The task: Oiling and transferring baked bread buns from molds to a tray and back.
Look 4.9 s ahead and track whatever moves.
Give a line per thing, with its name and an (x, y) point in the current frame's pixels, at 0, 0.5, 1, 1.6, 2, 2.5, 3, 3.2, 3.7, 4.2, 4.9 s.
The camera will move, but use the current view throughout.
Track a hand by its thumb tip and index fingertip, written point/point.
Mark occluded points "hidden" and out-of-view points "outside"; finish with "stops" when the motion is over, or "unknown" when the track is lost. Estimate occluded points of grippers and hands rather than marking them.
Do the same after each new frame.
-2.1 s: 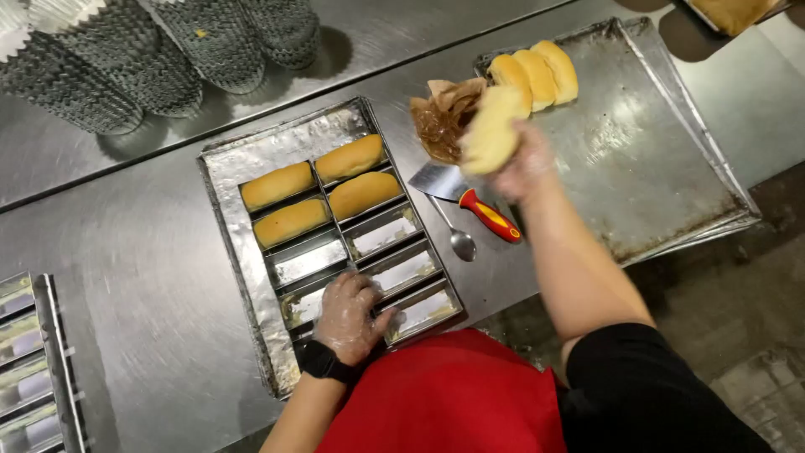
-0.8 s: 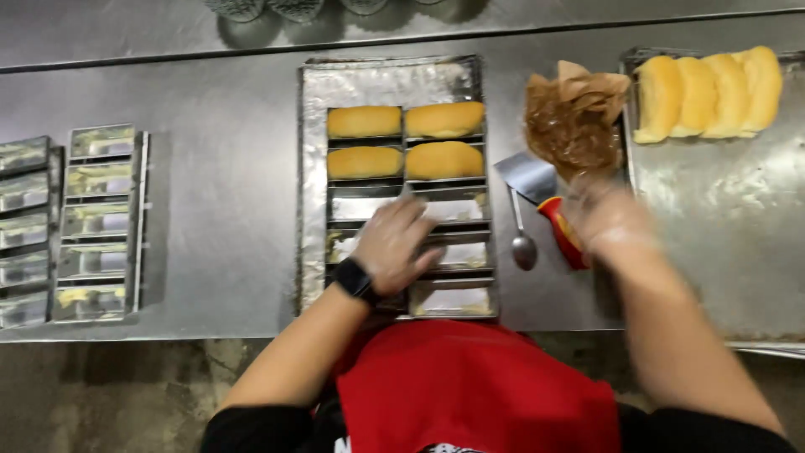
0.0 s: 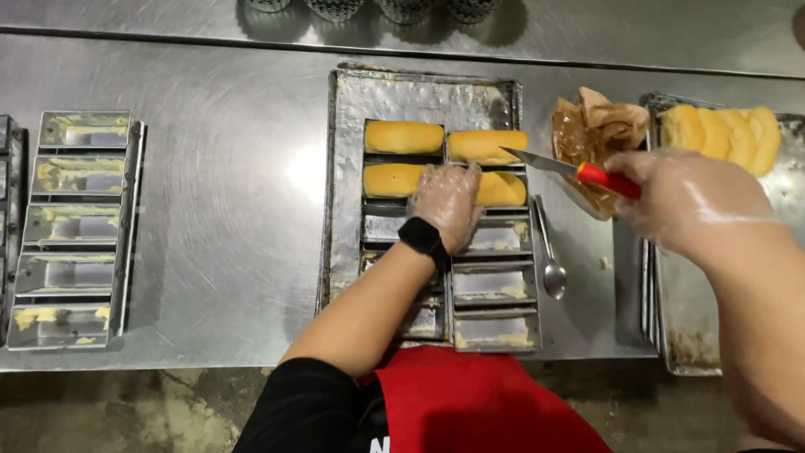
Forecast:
metal scraper with red and yellow handle: (579, 171) (505, 146) (488, 134) (559, 140) (523, 183) (496, 168) (489, 174) (473, 180) (512, 186) (549, 198) (521, 210)
golden bread bun: (496, 189) (496, 189) (496, 189) (496, 189) (496, 189) (496, 189) (496, 189) (496, 189) (496, 189) (499, 169) (491, 169)
left hand: (480, 210)/(472, 164) (464, 203)/(470, 169) (464, 226)/(460, 199) (463, 242)/(459, 204) (470, 240)/(463, 216) (463, 241)/(464, 231) (463, 241)/(463, 228) (462, 239)/(465, 232) (458, 218)/(463, 210) (482, 167)/(490, 150) (482, 168)/(492, 151)
right hand: (616, 214)/(607, 173) (545, 135)/(542, 138) (499, 106)/(508, 104) (600, 151)/(578, 137) (552, 186)/(575, 194) (522, 162)/(539, 162) (525, 170)/(533, 172) (505, 171)/(511, 174) (557, 183)/(551, 185) (602, 225)/(585, 211) (525, 212)/(527, 208)

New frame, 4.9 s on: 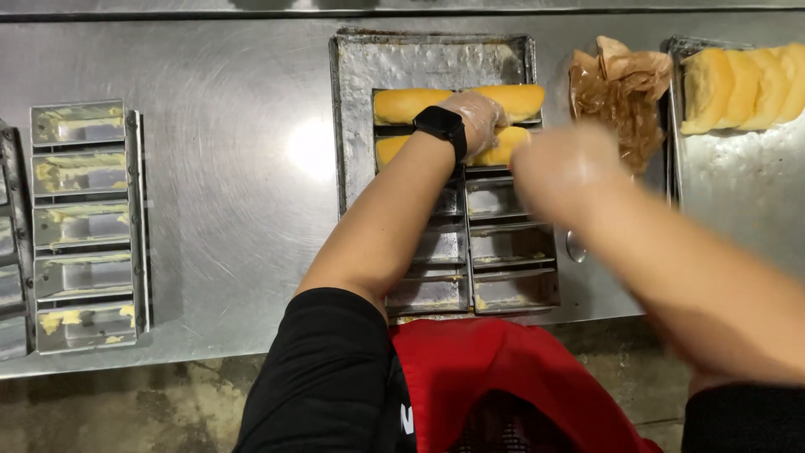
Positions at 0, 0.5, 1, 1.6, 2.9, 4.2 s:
metal scraper with red and yellow handle: (538, 190) (521, 197) (549, 207) (569, 166) (503, 231) (508, 214)
golden bread bun: (501, 146) (510, 141) (508, 142) (512, 148) (526, 126) (782, 59)
left hand: (492, 146)/(500, 126) (498, 144)/(501, 120) (499, 161)/(496, 114) (509, 156)/(509, 130) (522, 118)/(501, 84) (347, 221)/(292, 179)
right hand: (544, 190)/(545, 185) (526, 241)/(538, 197) (567, 252)/(568, 205) (583, 198)/(583, 167) (543, 231)/(552, 218) (777, 72)/outside

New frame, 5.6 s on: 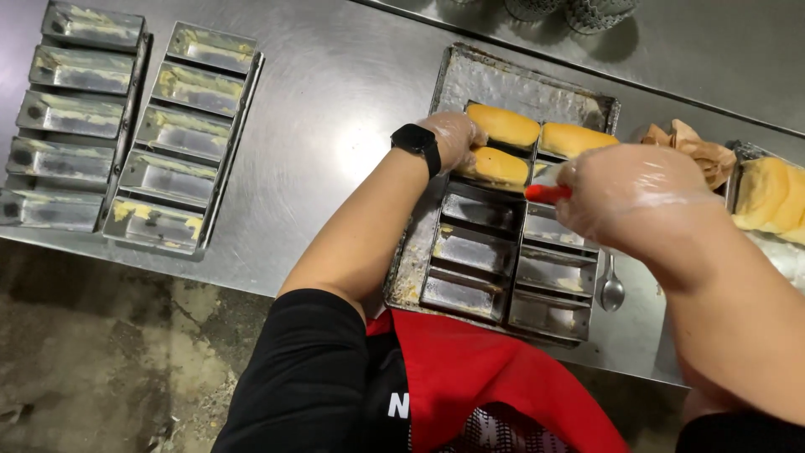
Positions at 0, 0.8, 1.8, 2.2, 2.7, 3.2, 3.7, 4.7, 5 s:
metal scraper with red and yellow handle: (532, 193) (514, 179) (487, 191) (516, 193) (602, 191) (556, 167) (522, 134) (593, 127) (547, 251)
left hand: (469, 165)/(481, 145) (465, 161)/(476, 146) (452, 148)/(468, 142) (470, 144)/(472, 140) (471, 178)/(481, 154) (476, 175)/(481, 166) (465, 179)/(450, 160) (462, 181)/(465, 147) (467, 156)/(461, 116)
right hand: (567, 205)/(565, 198) (554, 176)/(567, 182) (510, 223)/(512, 216) (561, 238)/(543, 194) (653, 230)/(639, 190) (600, 192)/(594, 172) (554, 121)/(547, 118) (614, 120)/(673, 148) (587, 258)/(594, 249)

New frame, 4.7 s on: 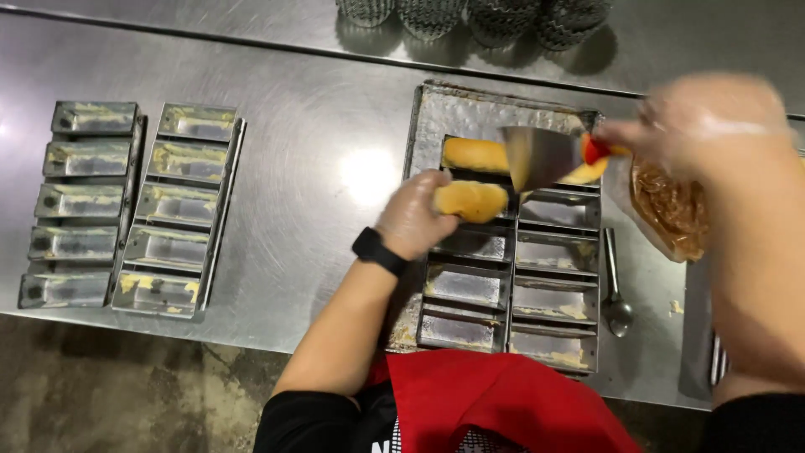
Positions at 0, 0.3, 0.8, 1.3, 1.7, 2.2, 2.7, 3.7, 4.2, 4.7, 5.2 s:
metal scraper with red and yellow handle: (579, 150) (555, 270) (547, 258) (547, 258) (547, 258) (547, 258) (547, 258) (608, 227) (590, 201) (579, 175) (560, 194)
golden bread bun: (470, 200) (480, 201) (739, 322) outside outside outside outside outside stops
golden bread bun: (582, 170) (582, 170) (582, 170) (582, 170) (582, 170) (582, 170) (582, 170) (568, 174) (564, 170) (563, 164) (560, 164)
left hand: (453, 216)/(453, 183) (451, 198)/(442, 157) (615, 263)/(624, 238) (755, 343)/(772, 330) (571, 222)/(591, 188) unknown
right hand: (596, 144)/(663, 164) (596, 277)/(604, 265) (620, 317)/(660, 268) (723, 339)/(766, 306) (774, 311)/outside outside outside (648, 259)/(641, 232) (618, 222)/(617, 211) (613, 176)/(622, 174) (581, 234)/(581, 203)

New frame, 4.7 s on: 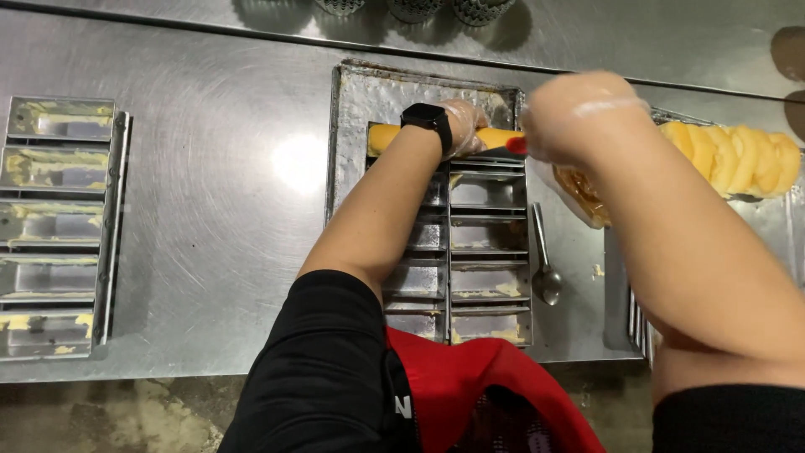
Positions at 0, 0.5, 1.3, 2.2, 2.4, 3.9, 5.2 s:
metal scraper with red and yellow handle: (511, 147) (495, 170) (524, 199) (496, 105) (492, 104) (521, 261) (519, 271)
golden bread bun: (496, 140) (492, 140) (493, 140) (493, 146) (491, 145) (497, 94) (646, 198)
left hand: (481, 150)/(483, 128) (481, 150)/(479, 127) (477, 145)/(480, 128) (487, 179)/(491, 140) (485, 180)/(491, 139) (496, 104)/(486, 63) (398, 206)/(371, 148)
right hand: (542, 144)/(550, 142) (520, 206)/(516, 176) (548, 248)/(549, 203) (524, 97)/(534, 100) (512, 96)/(526, 97) (564, 267)/(559, 255) (638, 220)/(677, 192)

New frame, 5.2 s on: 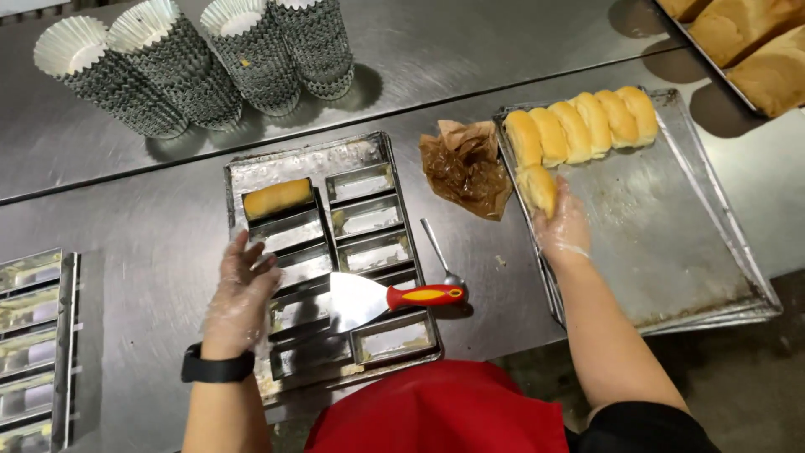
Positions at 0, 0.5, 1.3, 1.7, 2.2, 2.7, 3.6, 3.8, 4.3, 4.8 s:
metal scraper with red and yellow handle: (390, 298) (390, 298) (384, 244) (234, 182) (179, 176) (192, 176) (232, 164) (226, 151) (197, 207) (191, 216)
golden bread bun: (537, 190) (554, 194) (521, 219) hidden hidden hidden hidden hidden hidden hidden
golden bread bun: (278, 198) (278, 198) (278, 198) (280, 210) (272, 206) (266, 206) (277, 212) (276, 209) (265, 204) (265, 208)
left hand: (276, 273)/(246, 231) (239, 283)/(204, 247) (307, 238)/(278, 203) (306, 233)/(263, 203) (301, 231)/(255, 207) (299, 230)/(250, 208) (302, 232)/(255, 202) (289, 224)/(260, 203) (259, 222)/(247, 203) (261, 223)/(249, 205)
right hand: (539, 212)/(562, 177) (538, 220)/(580, 181) (474, 268)/(462, 236) (313, 170)/(317, 166) (244, 163)/(262, 146) (250, 158)/(260, 145) (282, 150)/(300, 122) (285, 141)/(318, 115) (259, 197)/(275, 163) (248, 203)/(260, 170)

